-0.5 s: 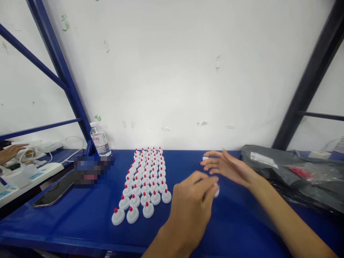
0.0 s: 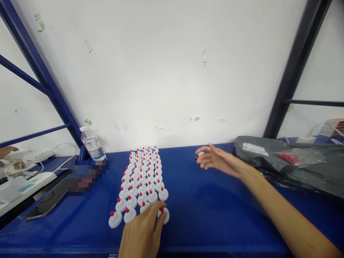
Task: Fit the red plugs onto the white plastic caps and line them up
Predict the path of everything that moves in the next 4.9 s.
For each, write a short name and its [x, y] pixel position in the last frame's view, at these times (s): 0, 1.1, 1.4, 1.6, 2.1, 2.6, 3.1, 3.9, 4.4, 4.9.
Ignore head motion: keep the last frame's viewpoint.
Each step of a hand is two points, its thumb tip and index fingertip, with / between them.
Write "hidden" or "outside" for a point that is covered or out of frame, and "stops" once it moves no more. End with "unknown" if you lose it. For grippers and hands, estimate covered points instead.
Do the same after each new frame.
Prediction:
white plastic cap with red plug: [164, 215] [150, 210] stops
white plastic cap: [201, 154] [212, 156] [215, 153] [214, 153] [205, 152] [203, 153] [205, 152] [207, 152] [202, 206] [170, 207]
small red plug: [196, 159] hidden hidden hidden hidden [199, 153] [201, 151] [202, 150] hidden hidden
left hand: [158, 212]/[165, 209] [205, 161]/[204, 158] [201, 159]/[203, 161] [204, 163]/[206, 164] [206, 159]/[209, 157] [198, 150]/[199, 150] [201, 151]/[202, 150] [204, 151]/[204, 146] [196, 202]/[204, 199] [164, 204]/[170, 200]
right hand: [207, 144]/[197, 155] [212, 158]/[208, 157] [215, 156]/[211, 155] [213, 155]/[210, 154] [206, 152]/[202, 150] [205, 151]/[202, 151] [206, 150]/[205, 151] [208, 149]/[209, 153] [209, 147]/[200, 156] [206, 148]/[199, 157]

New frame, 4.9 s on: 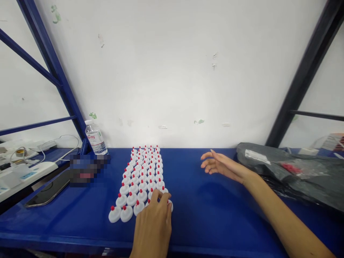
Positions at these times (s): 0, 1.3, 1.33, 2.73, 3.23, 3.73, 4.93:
handful of white plastic caps: hidden [154, 200] [154, 200] [154, 200] [154, 200] [154, 200] [160, 194]
right hand: [211, 151]/[202, 159] [197, 157]/[199, 164] [197, 156]/[199, 163] [211, 152]/[214, 158] stops

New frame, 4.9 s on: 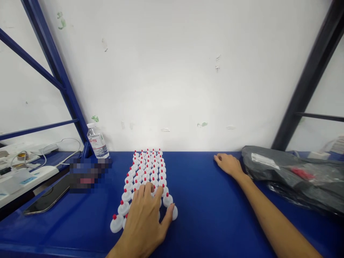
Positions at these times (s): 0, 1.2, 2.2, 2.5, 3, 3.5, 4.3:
white plastic cap: [174, 212] [188, 202] hidden hidden hidden hidden hidden
handful of white plastic caps: [163, 200] [186, 197] [206, 166] [206, 168] [206, 170] [210, 170] [210, 170]
left hand: [171, 205]/[166, 193] [190, 192]/[186, 196] [201, 150]/[205, 161] [199, 149]/[203, 160] [193, 148]/[198, 158] [191, 149]/[197, 159] [189, 148]/[195, 157]
right hand: [215, 156]/[217, 162] [215, 156]/[216, 161] [204, 147]/[202, 159] [202, 149]/[202, 159] [205, 152]/[206, 157] [199, 158]/[197, 158] [207, 153]/[206, 156]

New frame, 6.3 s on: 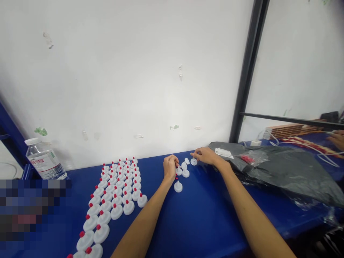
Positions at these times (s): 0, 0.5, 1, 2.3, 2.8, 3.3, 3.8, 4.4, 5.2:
handful of white caps with red plugs: [91, 245] [91, 245] [91, 245] [100, 232] [99, 223] [167, 168] [175, 172] [171, 177] [170, 183]
left hand: [175, 158]/[179, 163] [179, 158]/[184, 158] [106, 215]/[98, 197] [105, 208]/[103, 217] [104, 195]/[99, 211] [166, 155]/[165, 165] [173, 159]/[172, 168] [170, 157]/[171, 168] [165, 153]/[167, 162]
right hand: [190, 155]/[194, 159] [192, 153]/[194, 159] [192, 151]/[194, 157] [191, 152]/[193, 158] [191, 152]/[192, 157] [191, 152]/[192, 157] [191, 152]/[191, 157] [187, 151]/[188, 157] [184, 153]/[186, 159]

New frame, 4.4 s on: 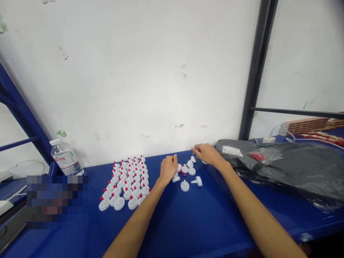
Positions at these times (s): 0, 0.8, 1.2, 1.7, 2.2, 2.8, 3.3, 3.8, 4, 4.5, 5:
handful of white caps with red plugs: [140, 198] [140, 198] [140, 198] [140, 198] [140, 198] [149, 189] [153, 187] [162, 178] [158, 181] [153, 185] [153, 185]
left hand: [176, 155]/[177, 166] [171, 151]/[173, 160] [175, 160]/[177, 166] [174, 155]/[178, 160] [158, 189]/[152, 173] [149, 180]/[147, 180] [153, 177]/[150, 186] [165, 167]/[155, 174] [164, 164]/[153, 173] [168, 165]/[156, 170] [173, 165]/[160, 167]

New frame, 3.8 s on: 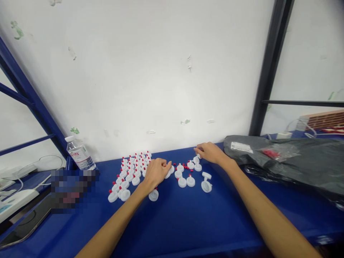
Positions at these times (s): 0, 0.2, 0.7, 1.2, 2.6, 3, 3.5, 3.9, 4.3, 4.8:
handful of white caps with red plugs: [168, 173] [163, 176] [159, 180] stops
left hand: [171, 162]/[161, 169] [169, 160]/[159, 168] [174, 160]/[162, 165] [179, 160]/[165, 162] [182, 157]/[175, 162] [180, 154]/[177, 162] [177, 159]/[175, 158] stops

